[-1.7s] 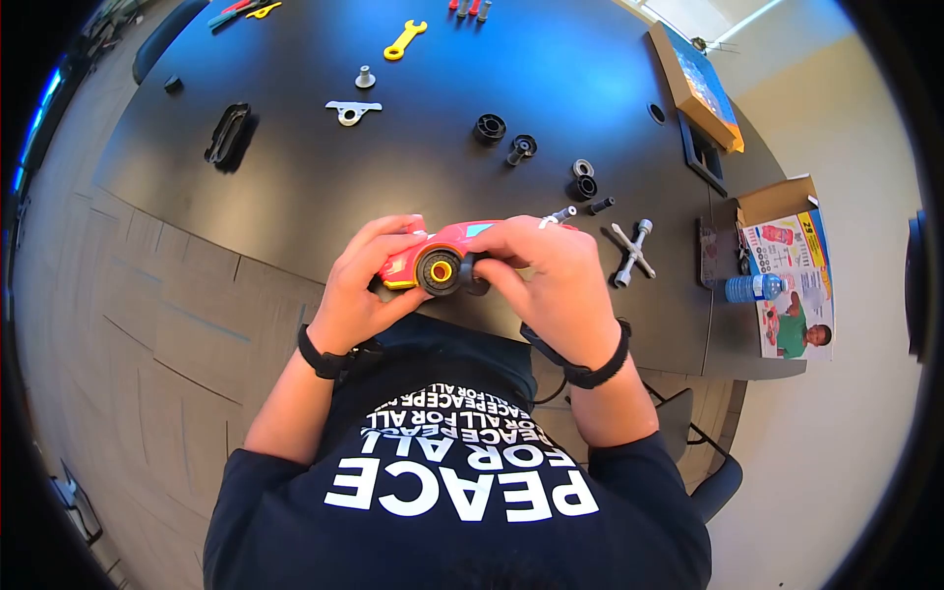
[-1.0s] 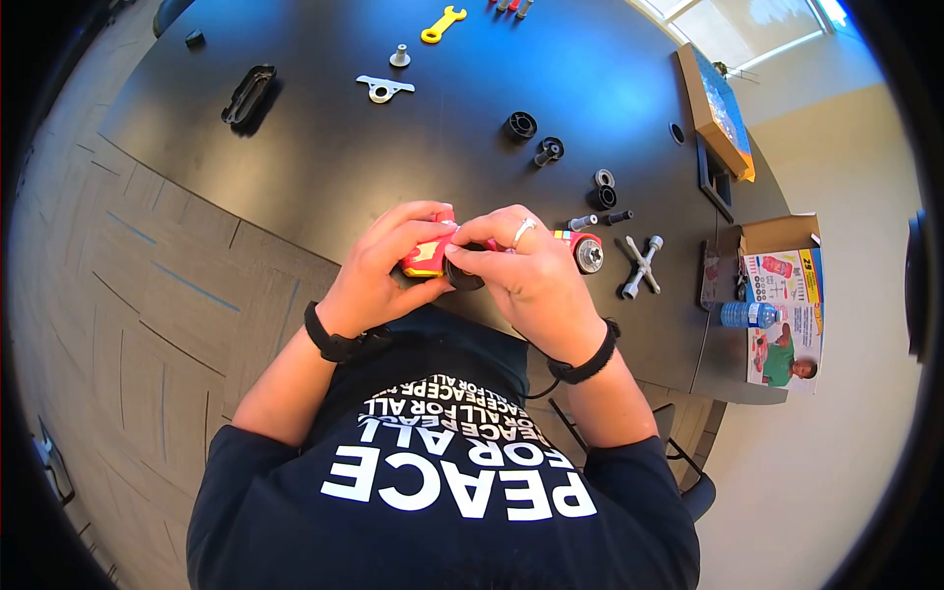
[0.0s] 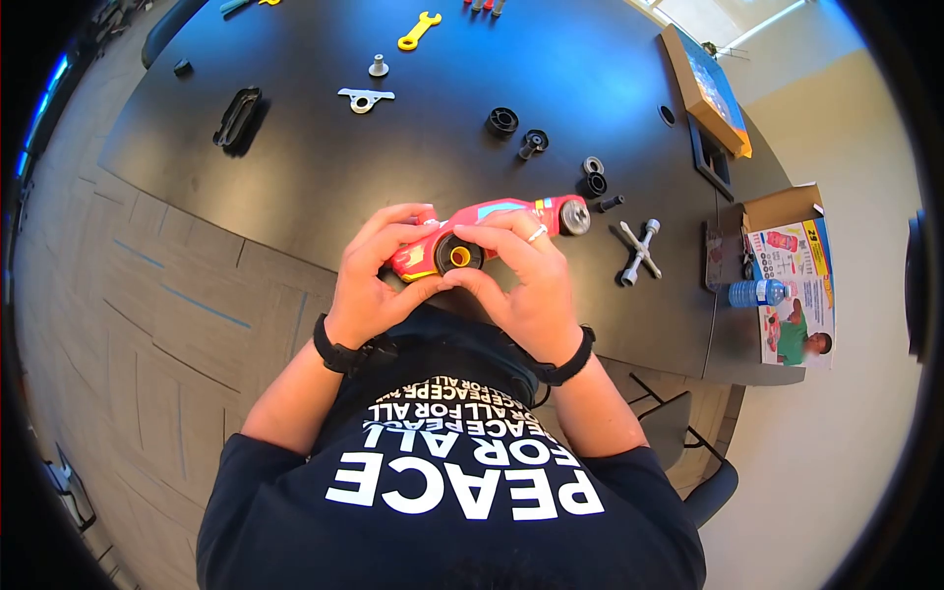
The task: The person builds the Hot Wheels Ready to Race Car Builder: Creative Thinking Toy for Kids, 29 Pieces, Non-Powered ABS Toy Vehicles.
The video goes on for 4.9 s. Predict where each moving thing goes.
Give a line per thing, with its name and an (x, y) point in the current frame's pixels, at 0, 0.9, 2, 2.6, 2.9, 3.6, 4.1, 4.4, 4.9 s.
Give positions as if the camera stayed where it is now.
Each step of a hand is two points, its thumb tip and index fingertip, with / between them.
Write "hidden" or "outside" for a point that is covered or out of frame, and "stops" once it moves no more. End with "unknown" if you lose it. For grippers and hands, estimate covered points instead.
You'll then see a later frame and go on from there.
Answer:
red toy car: (479, 229) (494, 225) (484, 228) (496, 228) (497, 230) (493, 266) (503, 273) (503, 274) (454, 234)
gray cross wrench: (640, 251) (640, 251) (640, 251) (640, 251) (640, 252) (587, 288) (585, 309) (584, 313) (655, 271)
black wheel rim: (460, 257) (469, 259) (467, 261) (466, 263) (468, 263) (488, 295) (504, 301) (504, 302) (460, 292)
black bolt: (609, 202) (609, 202) (498, 251) (468, 261) (470, 262) (491, 293) (508, 301) (509, 303) hidden
left hand: (446, 278)/(434, 221) (457, 284)/(436, 234) (454, 287)/(433, 231) (452, 288)/(433, 233) (453, 286)/(436, 233) (457, 315)/(454, 257) (467, 319)/(469, 263) (467, 318)/(474, 262) (400, 286)/(430, 262)
right hand: (452, 274)/(463, 232) (484, 386)/(486, 380) (520, 250)/(511, 236) (656, 257)/(666, 235) (647, 262)/(652, 255) (609, 295)/(616, 275) (576, 325)/(611, 284) (576, 333)/(605, 286) (671, 268)/(676, 281)

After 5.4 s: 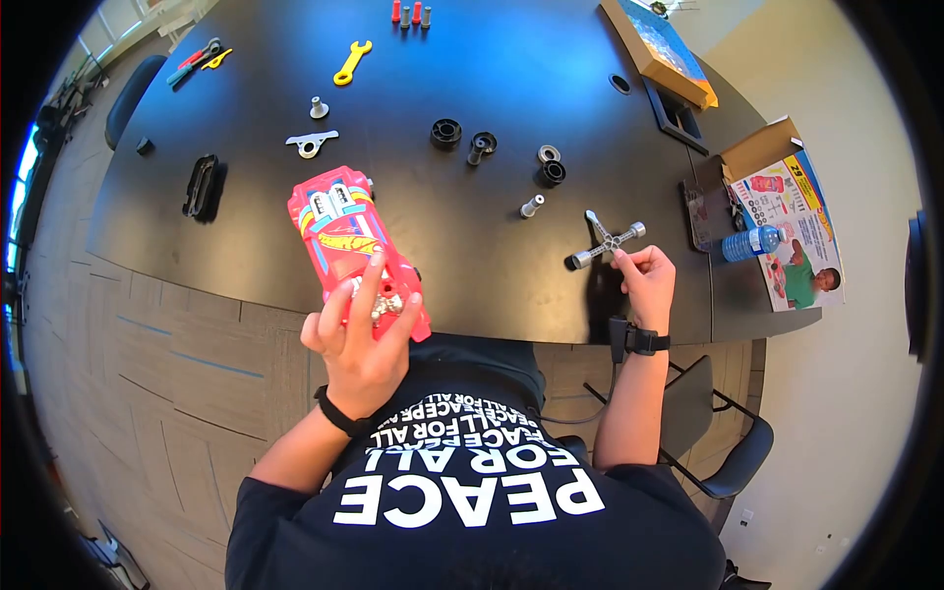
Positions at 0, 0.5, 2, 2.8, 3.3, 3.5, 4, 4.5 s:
red toy car: (348, 243) (377, 241) (417, 255) (417, 235) (413, 235) (411, 233) (398, 243) (393, 237)
small black tire: (552, 173) (552, 173) (465, 292) (379, 312) (367, 304) stops
gray wheel rim: (549, 153) (549, 153) (549, 153) (549, 153) (549, 153) (549, 153) (566, 155) (374, 303)
left hand: (388, 314)/(412, 295) (456, 306)/(452, 258) (400, 282)/(377, 240) (374, 248)/(387, 237) (374, 336)/(378, 212) (363, 331)/(376, 214) (368, 347)/(374, 216) (368, 351)/(372, 215)
right hand: (616, 246)/(626, 260) (604, 251)/(614, 259) (468, 281)/(452, 260) (377, 334)/(370, 283) (499, 221)/(520, 187) (575, 173)/(567, 143) (563, 144)/(560, 137) (386, 284)/(374, 276)

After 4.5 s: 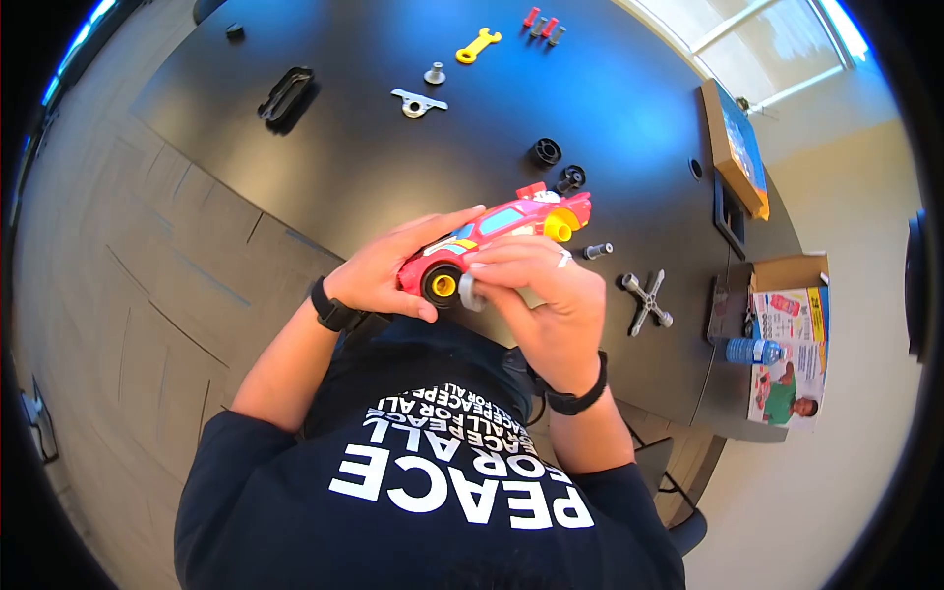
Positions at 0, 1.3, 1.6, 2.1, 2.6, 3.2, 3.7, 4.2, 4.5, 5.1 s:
gray cross wrench: (646, 301) (646, 301) (646, 301) (646, 301) (646, 301) (649, 296) (608, 279) (481, 291) (581, 291) (625, 295)
gray wheel rim: (470, 291) (441, 283) (441, 284) (444, 290) (443, 288) (436, 288) (441, 287) stops
gray bolt: (596, 251) (601, 250) (617, 240) (459, 293) (446, 290) (438, 290) (444, 287) stops
left hand: (435, 332)/(472, 202) (434, 330)/(474, 204) (433, 335)/(468, 202) (434, 344)/(477, 207) (434, 342)/(476, 206) (453, 304)/(475, 206) (453, 300)/(478, 206) (454, 304)/(476, 206) (451, 305)/(475, 208) (448, 297)/(477, 208)
right hand: (481, 276)/(480, 265) (592, 256)/(623, 229) (604, 242)/(608, 214) (469, 308)/(456, 293) (516, 285)/(531, 250) (653, 307)/(659, 292) (617, 295)/(636, 245) (502, 313)/(519, 248) (567, 322)/(593, 236) (624, 327)/(646, 272)

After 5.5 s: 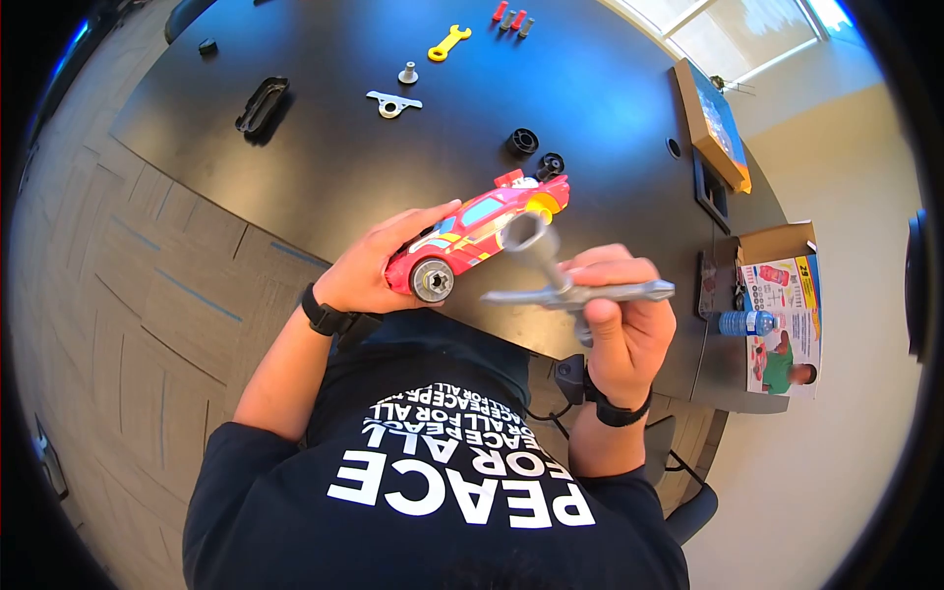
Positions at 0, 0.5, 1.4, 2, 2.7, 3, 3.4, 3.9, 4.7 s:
red toy car: (475, 232) (479, 229) (477, 231) (480, 231) (482, 237) (482, 235) (484, 250) stops
gray cross wrench: (572, 296) (481, 280) (474, 290) (460, 290) (639, 265) (623, 245) (664, 238) stops
small black tire: (431, 279) (432, 279) (432, 280) (434, 274) (426, 285) (422, 283) (415, 294) stops
gray wheel rim: (432, 280) (434, 280) (434, 281) (434, 276) (426, 286) (422, 284) (416, 296) (414, 293) (409, 292)
gray bolt: (434, 280) (437, 280) (437, 281) (432, 284) (427, 288) (424, 285) (416, 298) (414, 293) (408, 293)
large black tire: (522, 142) (522, 142) (522, 142) (522, 142) (522, 142) (522, 142) (522, 142) (593, 143) (552, 246)
left hand: (442, 298)/(457, 199) (440, 299)/(456, 203) (442, 296)/(460, 198) (443, 300)/(460, 198) (441, 291)/(463, 203) (437, 288)/(462, 203) (436, 295)/(465, 216) stops
right hand: (571, 306)/(576, 269) (489, 290)/(524, 267) (492, 315)/(511, 288) (480, 315)/(489, 289) (648, 269)/(649, 276) (623, 247)/(632, 248) (529, 152)/(531, 108) (584, 152)/(595, 116) (549, 268)/(578, 228)

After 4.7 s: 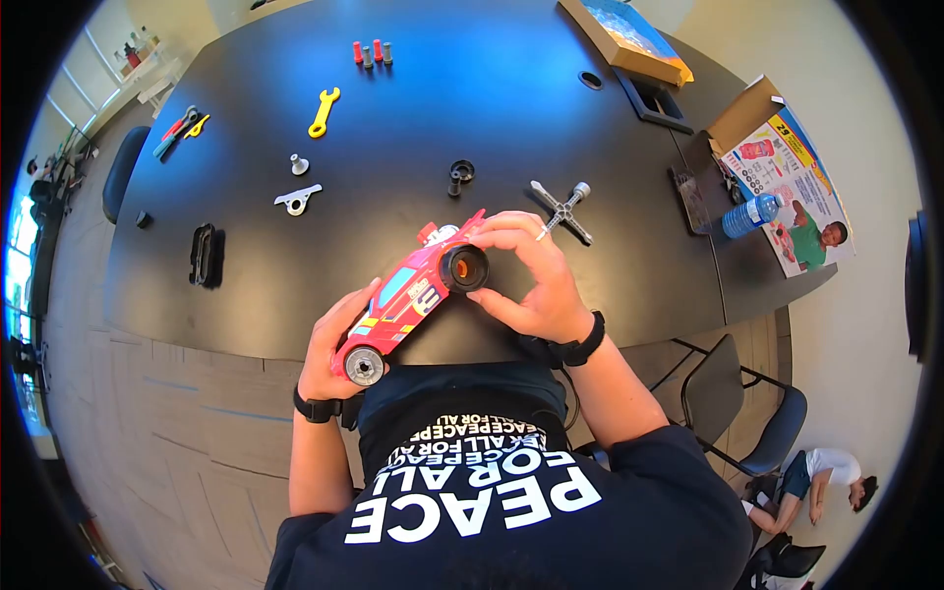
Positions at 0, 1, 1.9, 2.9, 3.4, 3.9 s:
black wheel rim: (462, 171) (466, 168) (547, 256) (468, 266) stops
right hand: (476, 288)/(476, 239) (485, 198)/(464, 166) (544, 245)/(546, 227) (458, 276)/(455, 249) (472, 291)/(459, 246) (470, 286)/(465, 242)

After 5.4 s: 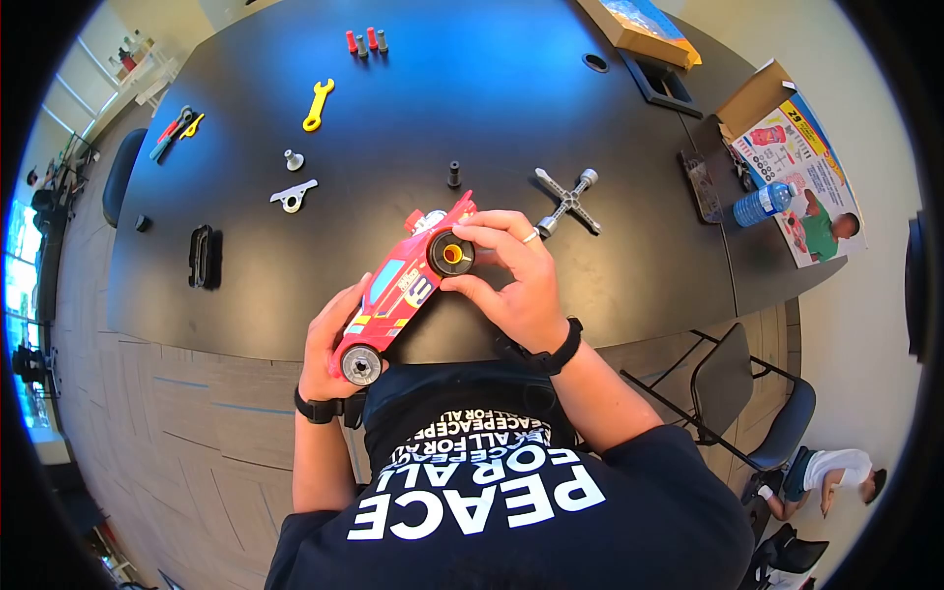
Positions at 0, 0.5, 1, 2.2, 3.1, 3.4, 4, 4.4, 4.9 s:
small black tire: (360, 363) (335, 313) (309, 310) (317, 338) (313, 324) (319, 336) (319, 323) (325, 327) (322, 319)
gray wheel rim: (360, 364) (335, 313) (309, 310) (317, 338) (313, 324) (319, 336) (319, 323) (325, 327) (322, 319)
gray bolt: (360, 366) (335, 313) (309, 310) (317, 338) (313, 324) (319, 336) (319, 323) (325, 327) (322, 319)
large black tire: (450, 254) (468, 269) (451, 283) (455, 311) (451, 302) (458, 312) (453, 285) (457, 291) (455, 283)
black wheel rim: (453, 254) (469, 268) (452, 281) (455, 312) (450, 304) (458, 313) (455, 286) (459, 291) (457, 282)
black bolt: (454, 174) (454, 174) (454, 174) (454, 174) (454, 174) (454, 174) (474, 270) (455, 296) (458, 281)
left hand: (396, 362)/(365, 274) (368, 332)/(349, 279) (436, 314)/(419, 250) (433, 331)/(424, 282) (444, 325)/(423, 269) (426, 323)/(421, 277) (422, 298)/(417, 258) (426, 305)/(419, 263) (426, 297)/(417, 254)
right hand: (445, 278)/(456, 228) (456, 298)/(484, 254) (455, 308)/(460, 256) (458, 332)/(455, 288) (465, 320)/(449, 276) (485, 212)/(460, 184) (496, 241)/(461, 251) (469, 288)/(450, 255) (581, 210)/(588, 194)

